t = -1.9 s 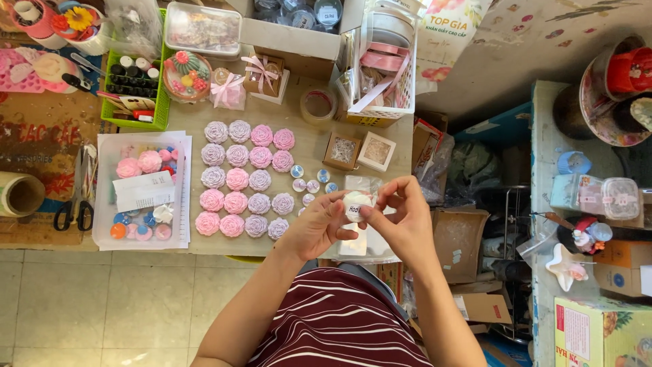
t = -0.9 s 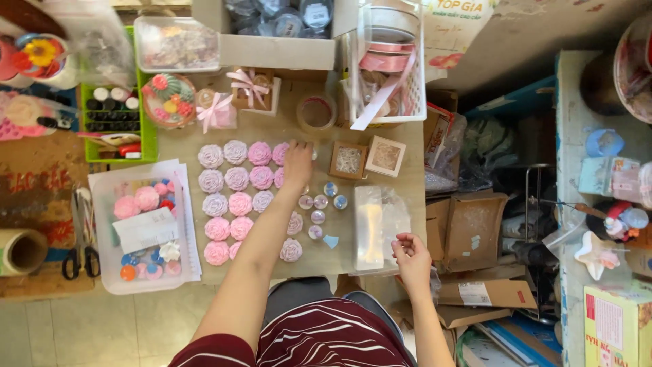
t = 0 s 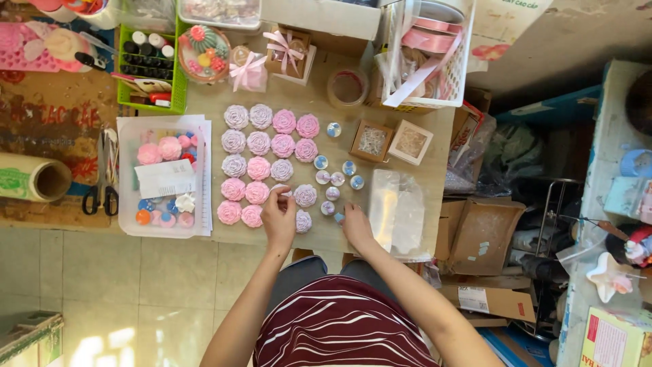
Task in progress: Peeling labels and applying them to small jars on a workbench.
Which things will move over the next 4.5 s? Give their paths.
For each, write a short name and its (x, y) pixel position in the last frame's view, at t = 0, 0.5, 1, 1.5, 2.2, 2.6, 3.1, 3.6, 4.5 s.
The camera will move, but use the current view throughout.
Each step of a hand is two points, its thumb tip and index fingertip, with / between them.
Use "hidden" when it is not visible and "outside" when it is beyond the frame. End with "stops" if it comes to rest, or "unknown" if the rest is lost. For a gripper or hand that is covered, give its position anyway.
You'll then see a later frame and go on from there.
small white printed label: (339, 217) (342, 214) (342, 203) (374, 250) (393, 286) (398, 283) (410, 286) (429, 295) (461, 252)
left hand: (292, 197)/(288, 190) (306, 209)/(308, 206) (319, 207)/(322, 206) (365, 234)/(365, 232) (384, 265)/(385, 260) (388, 266)/(390, 259) (396, 271)/(399, 266) (411, 269)/(411, 263) (436, 241)/(435, 239)
right hand: (341, 222)/(346, 211) (342, 216)/(346, 210) (345, 207)/(348, 205) (382, 244)/(384, 235) (393, 267)/(387, 267) (395, 264)/(390, 262) (405, 268)/(397, 267) (417, 277)/(420, 267) (474, 253)/(471, 261)

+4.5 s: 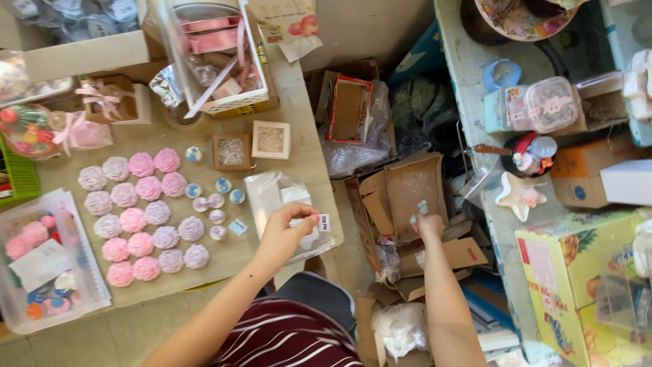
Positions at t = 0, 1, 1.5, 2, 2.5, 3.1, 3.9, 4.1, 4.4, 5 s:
small white jar with shiny blue lid: (194, 191) (194, 191) (193, 196) (192, 203) (191, 213) (177, 262) (198, 260) (201, 260) (227, 225) (217, 160)
small white printed label: (324, 222) (278, 216) (274, 224) (292, 225) (206, 233) (189, 268) (207, 261) (199, 269) (228, 227) hidden
left hand: (315, 219)/(318, 217) (272, 208)/(282, 213) (222, 187)/(218, 178) (223, 188)/(220, 178) (177, 204)/(203, 191) (168, 253)/(199, 231) (180, 259)/(208, 237) (180, 257)/(209, 234) (208, 224)/(227, 208) (224, 166)/(204, 142)
right hand: (415, 213)/(415, 222) (280, 216)/(278, 207) (281, 226)/(284, 222) (298, 228)/(302, 225) (213, 229)/(220, 228) (193, 264)/(202, 262) (188, 271)/(207, 244) (203, 255)/(214, 250) (237, 208)/(234, 214) (276, 236)/(279, 230)

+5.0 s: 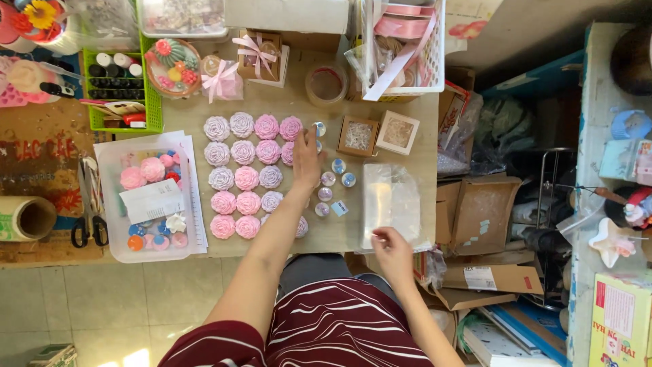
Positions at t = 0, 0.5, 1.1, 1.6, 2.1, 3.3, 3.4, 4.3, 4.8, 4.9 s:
small white jar with shiny blue lid: (317, 147) (305, 156) stops
small white printed label: (339, 208) (339, 208) (336, 211) (362, 256) (386, 291) (359, 290) (331, 286) outside outside outside
black-handled scissors: (87, 211) (87, 211) (87, 211) (87, 211) (87, 211) (87, 211) (87, 211) (106, 215) (94, 215) (73, 230)
left hand: (323, 154)/(314, 127) (294, 209)/(286, 195) (297, 214)/(295, 204) (350, 226)/(351, 222) (378, 252)/(381, 243) (372, 256)/(372, 247) (351, 254)/(349, 245) (107, 366)/(107, 359) (79, 350)/(90, 337) (78, 322)/(87, 311)
right hand: (373, 237)/(375, 232) (336, 210)/(347, 207) (343, 203)/(342, 207) (366, 251)/(373, 224) (394, 255)/(387, 252) (380, 256)/(375, 253) (361, 253)/(355, 252) (119, 229)/(137, 215) (107, 214)/(133, 210) (115, 227)/(128, 228)

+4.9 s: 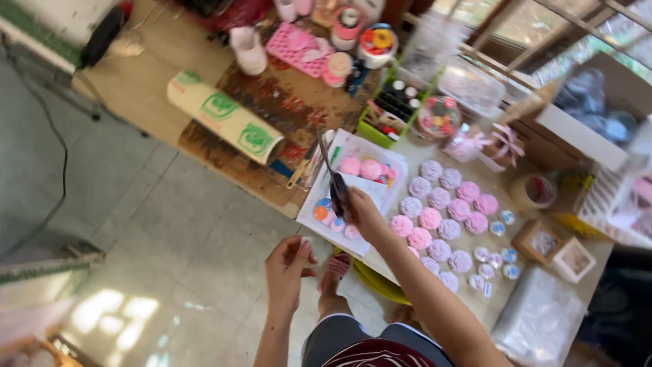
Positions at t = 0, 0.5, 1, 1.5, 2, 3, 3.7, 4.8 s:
small white printed label: (305, 242) (576, 335) outside outside outside outside outside (336, 288)
black-handled scissors: (333, 177) outside outside outside outside outside outside (351, 245)
left hand: (306, 245)/(308, 241) (577, 337)/(568, 339) outside outside outside outside outside (340, 288)/(339, 279)
right hand: (344, 193)/(340, 199) outside outside outside outside outside outside (359, 259)/(367, 250)

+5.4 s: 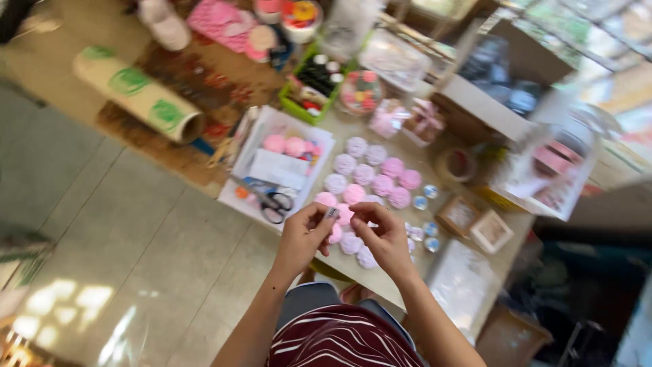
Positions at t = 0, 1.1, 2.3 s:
small white printed label: (332, 213) (510, 319) (515, 336)
left hand: (331, 216)/(334, 217) (511, 314)/(506, 312) (520, 334)/(518, 331)
right hand: (355, 221)/(352, 211) (518, 326)/(510, 319) (517, 337)/(513, 331)

